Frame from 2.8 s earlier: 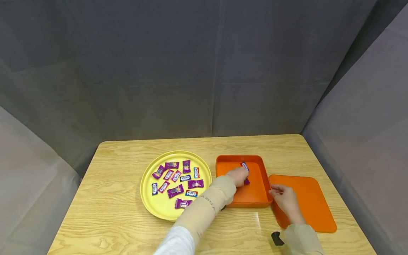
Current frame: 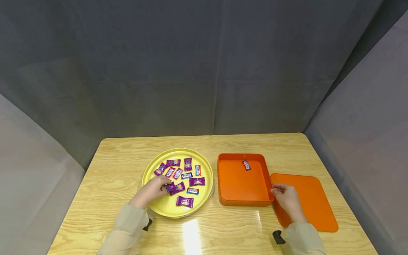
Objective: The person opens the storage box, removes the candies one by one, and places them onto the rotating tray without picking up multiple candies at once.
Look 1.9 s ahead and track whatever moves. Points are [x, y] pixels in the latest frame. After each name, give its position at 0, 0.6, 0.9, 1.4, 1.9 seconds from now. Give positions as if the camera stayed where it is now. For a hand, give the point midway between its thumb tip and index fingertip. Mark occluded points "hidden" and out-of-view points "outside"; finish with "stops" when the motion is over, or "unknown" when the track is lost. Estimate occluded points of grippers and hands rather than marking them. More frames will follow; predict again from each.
purple wrapped candy: [169, 187] [161, 198] stops
left hand: [177, 186] [168, 195] [168, 196] [169, 194] [180, 176]

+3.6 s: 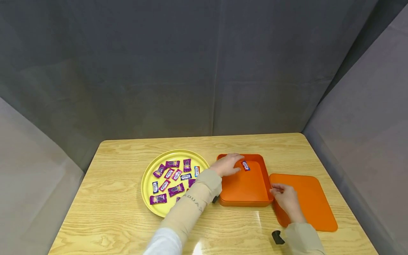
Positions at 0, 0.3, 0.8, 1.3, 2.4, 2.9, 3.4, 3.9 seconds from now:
small blue and white wrapped candy: [245, 166] [245, 166] [245, 164] [244, 164] hidden [238, 175] [240, 170] [237, 168]
left hand: [247, 162] [251, 167] [252, 172] [253, 175] [243, 173] [240, 173] [244, 169] [242, 167]

